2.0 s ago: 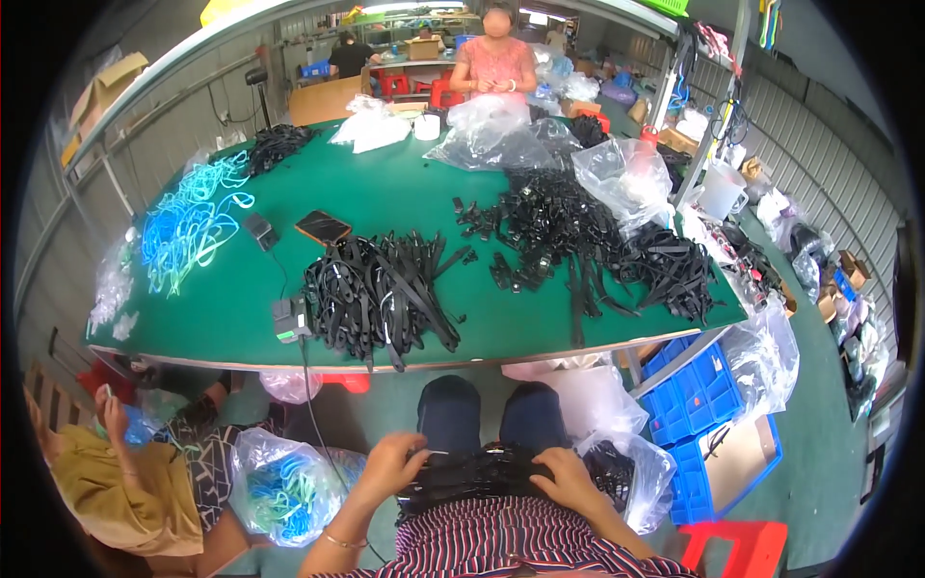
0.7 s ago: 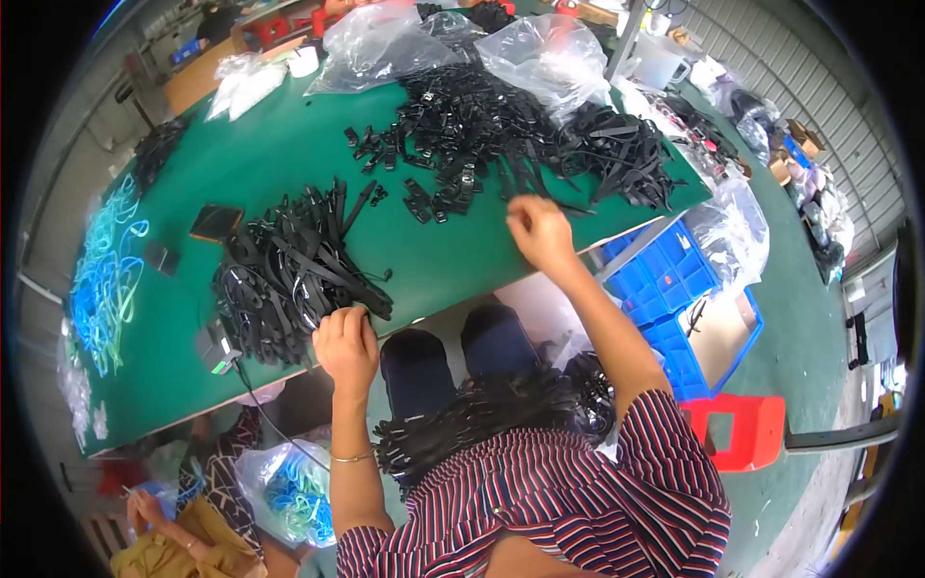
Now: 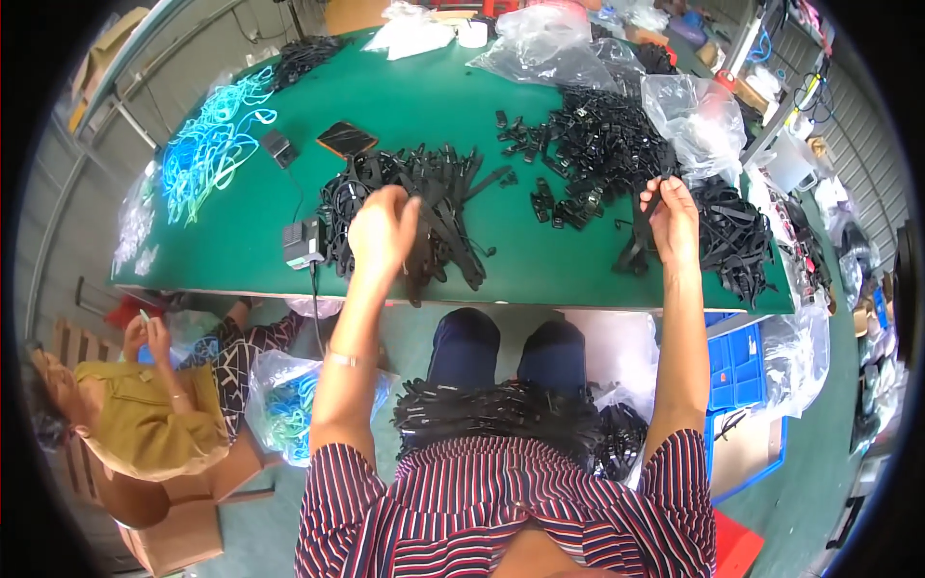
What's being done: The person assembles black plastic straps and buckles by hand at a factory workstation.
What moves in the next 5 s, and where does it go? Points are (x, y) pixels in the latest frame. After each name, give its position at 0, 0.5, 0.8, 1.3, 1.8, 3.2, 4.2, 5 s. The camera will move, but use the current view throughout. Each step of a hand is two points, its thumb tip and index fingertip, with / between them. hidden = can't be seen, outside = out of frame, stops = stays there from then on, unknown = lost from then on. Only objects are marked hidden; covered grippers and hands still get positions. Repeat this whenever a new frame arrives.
long black strap: (415, 217) (426, 228) (553, 205) (676, 261) (660, 324) (575, 364) (546, 388) (572, 374)
thin black strap: (646, 220) (661, 220) (584, 230) (689, 252) (636, 320) (526, 370) (526, 374) (521, 379)
black plastic buckle: hidden hidden hidden hidden (540, 233) (511, 353) (524, 369) (514, 371)
thin black strap: (632, 256) (590, 248) stops
left hand: (420, 204)/(407, 205) (443, 176)/(432, 169) (537, 215)/(530, 203) (508, 243)/(513, 232) (528, 234)/(536, 220) (495, 338)/(510, 360) (514, 366)/(515, 373) (503, 369)/(505, 370)
right hand: (661, 183)/(657, 181) (665, 171)/(664, 172) (578, 211)/(567, 207) (706, 238)/(690, 235) (650, 311)/(628, 304) (532, 371)/(531, 355) (535, 373)/(541, 369) (513, 394)/(521, 372)

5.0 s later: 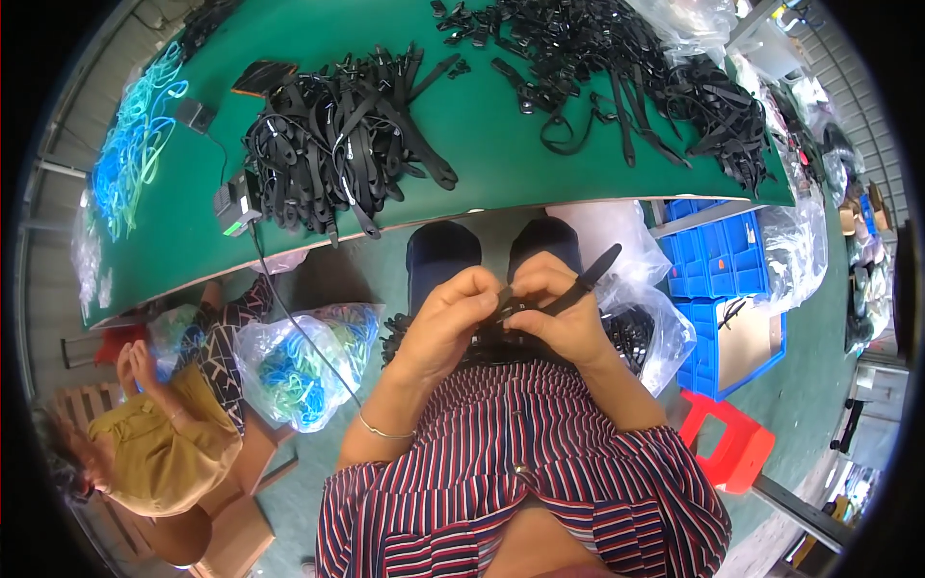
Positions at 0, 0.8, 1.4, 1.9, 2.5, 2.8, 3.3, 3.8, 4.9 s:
long black strap: (575, 290) (575, 293) (531, 315) (556, 323) (539, 345) (547, 343) (521, 336) (522, 313) (511, 316)
thin black strap: (515, 306) (514, 314) (510, 313) (514, 359) (520, 320) (535, 313) (517, 297) (467, 288) hidden
black plastic buckle: (504, 298) (504, 311) (504, 336) (504, 358) (509, 318) (517, 316) (495, 293) (437, 262) (495, 304)
left hand: (491, 298)/(494, 299) (496, 314)/(503, 311) (507, 313)/(497, 308) (501, 353)/(495, 366) (507, 318)/(513, 329) (505, 318)/(511, 328) (470, 290)/(485, 281) (440, 269)/(465, 272) (475, 293)/(488, 319)
right hand: (509, 325)/(513, 297) (509, 328)/(510, 304) (516, 302)/(522, 305) (528, 346)/(545, 360) (511, 337)/(513, 302) (522, 329)/(526, 300) (513, 308)/(518, 283) (525, 286)/(521, 270) (514, 300)/(508, 305)

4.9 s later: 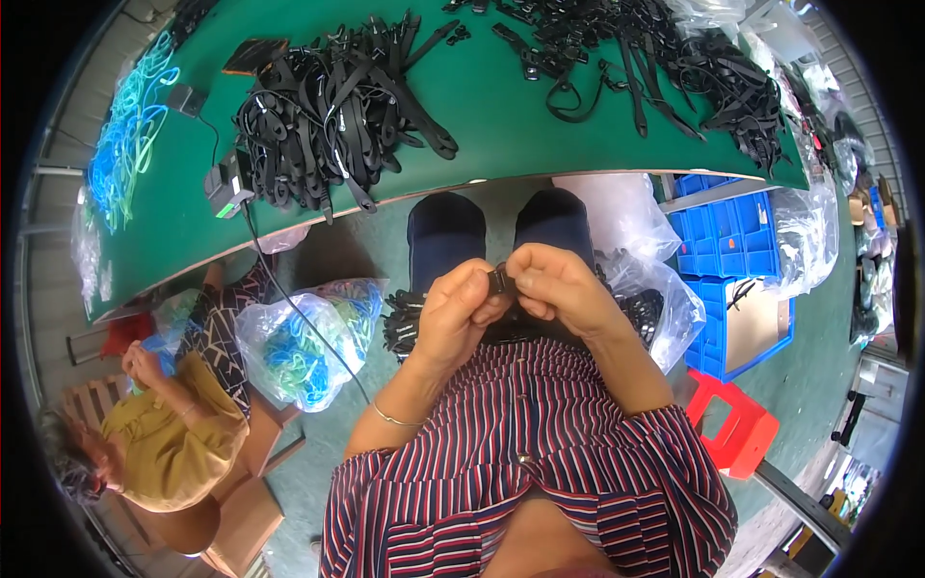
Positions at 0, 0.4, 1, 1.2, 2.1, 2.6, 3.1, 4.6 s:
black plastic buckle: (499, 280) (500, 283) (498, 282) (498, 285) (503, 277) (500, 281) (490, 307) (495, 289)
left hand: (477, 269)/(492, 297) (471, 270)/(489, 299) (479, 273)/(497, 296) (476, 272)/(494, 297) (495, 286)/(493, 290) (484, 273)/(496, 263) (477, 315)/(483, 297) (479, 288)/(477, 292)
right hand: (519, 276)/(513, 281) (521, 277)/(515, 283) (513, 277)/(507, 282) (512, 279)/(506, 284) (520, 288)/(524, 296) (510, 302)/(511, 265) (510, 320)/(510, 289) (503, 298)/(497, 274)

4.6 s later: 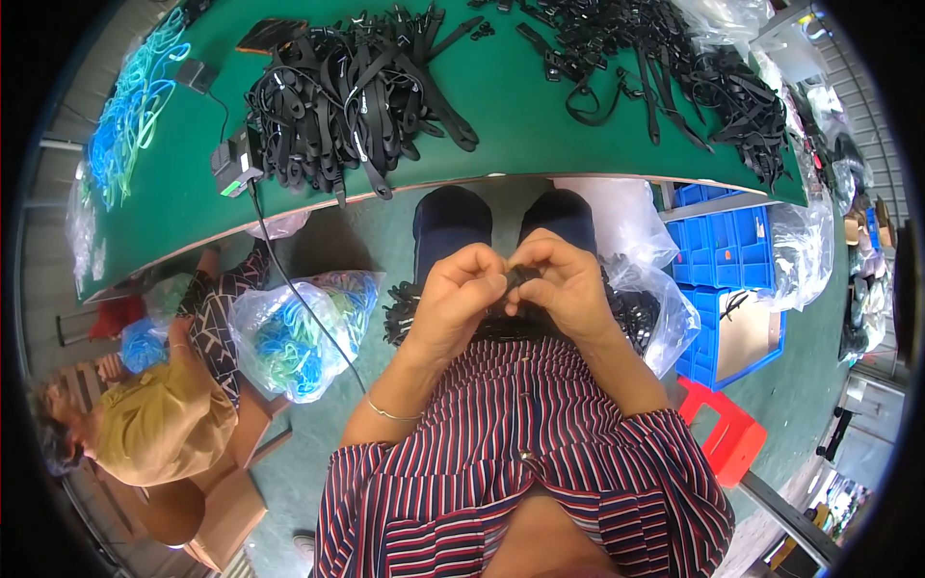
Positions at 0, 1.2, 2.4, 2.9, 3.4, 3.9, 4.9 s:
long black strap: (525, 276) (533, 327) (538, 283) (540, 323) hidden hidden hidden
black plastic buckle: (512, 279) (524, 325) (519, 287) (494, 323) hidden hidden hidden
thin black strap: (593, 104) (593, 104) (593, 104) (593, 104) (594, 107) (595, 105) (525, 112)
left hand: (497, 277)/(494, 281) (515, 322)/(511, 334) (500, 287)/(514, 296) (432, 338)/(434, 315) (432, 319)/(429, 297) (436, 196)/(432, 177) (453, 60)/(448, 49)
right hand: (519, 289)/(514, 265) (536, 311)/(546, 330) (529, 301)/(529, 271) (570, 324)/(570, 303) (592, 121)/(601, 95) (615, 107)/(622, 105) (539, 33)/(513, 36)

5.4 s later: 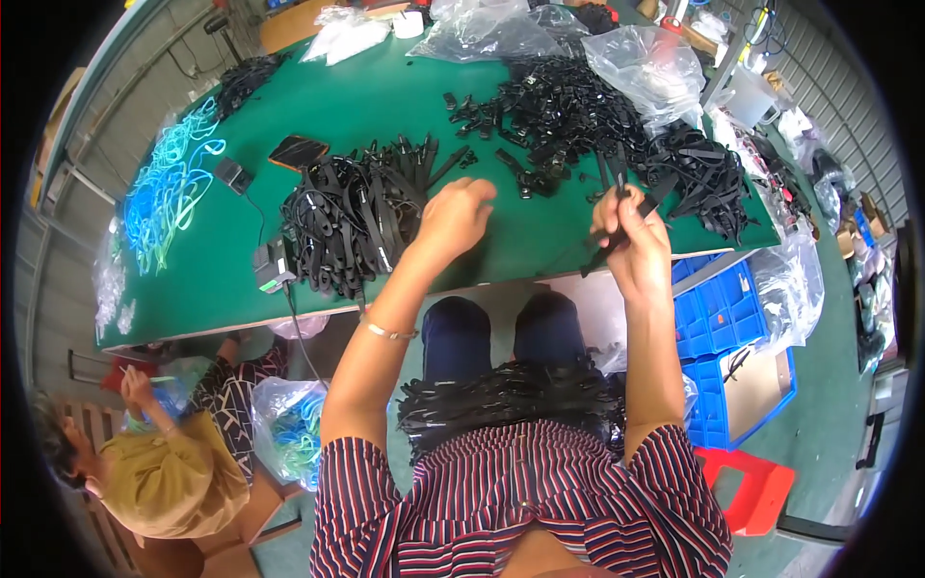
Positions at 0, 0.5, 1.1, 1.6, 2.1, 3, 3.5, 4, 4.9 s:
long black strap: (640, 212) (641, 267) (572, 323) (557, 339) (557, 344) (543, 358) (536, 365) (541, 371) (550, 382)
thin black strap: (614, 231) (614, 287) (536, 327) (522, 343) (524, 349) (517, 361) (512, 363) (500, 367) (513, 411)
black plastic buckle: hidden (530, 181) (520, 316) (507, 339) (513, 347) (505, 356) (503, 365) (495, 368) (506, 411)
left hand: (489, 211)/(488, 191) (524, 192)/(525, 183) (494, 301)/(519, 315) (482, 322)/(506, 330) (494, 331)/(512, 339) (499, 356)/(505, 351) (491, 361)/(491, 368) (494, 369)/(488, 352) (499, 409)/(498, 418)
right hand: (628, 199)/(614, 205) (624, 262)/(608, 265) (547, 322)/(536, 337) (528, 341)/(518, 354) (529, 350)/(520, 355) (513, 372)/(517, 348) (512, 374)/(512, 352) (508, 369)/(504, 352) (523, 403)/(532, 418)

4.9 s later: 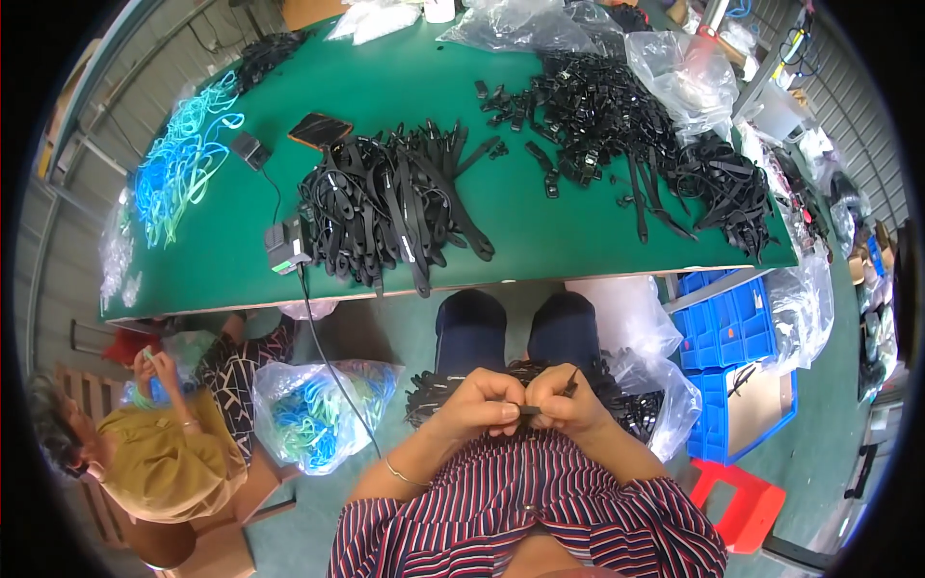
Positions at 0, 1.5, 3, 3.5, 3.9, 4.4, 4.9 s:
long black strap: (569, 384) (576, 378) (534, 358) (535, 362) (524, 359) stops
thin black strap: (532, 412) (541, 359) hidden hidden hidden hidden hidden
black plastic buckle: (523, 410) (521, 361) (525, 349) (524, 355) (512, 355) stops
left hand: (517, 409)/(514, 417) (505, 356)/(514, 358) (509, 341)/(521, 362) (509, 344)/(516, 372) (497, 339)/(508, 372) stops
right hand: (541, 404)/(548, 419) (530, 372)/(535, 349) (536, 346)/(531, 350) (541, 350)/(534, 356) (533, 353)/(525, 357) stops

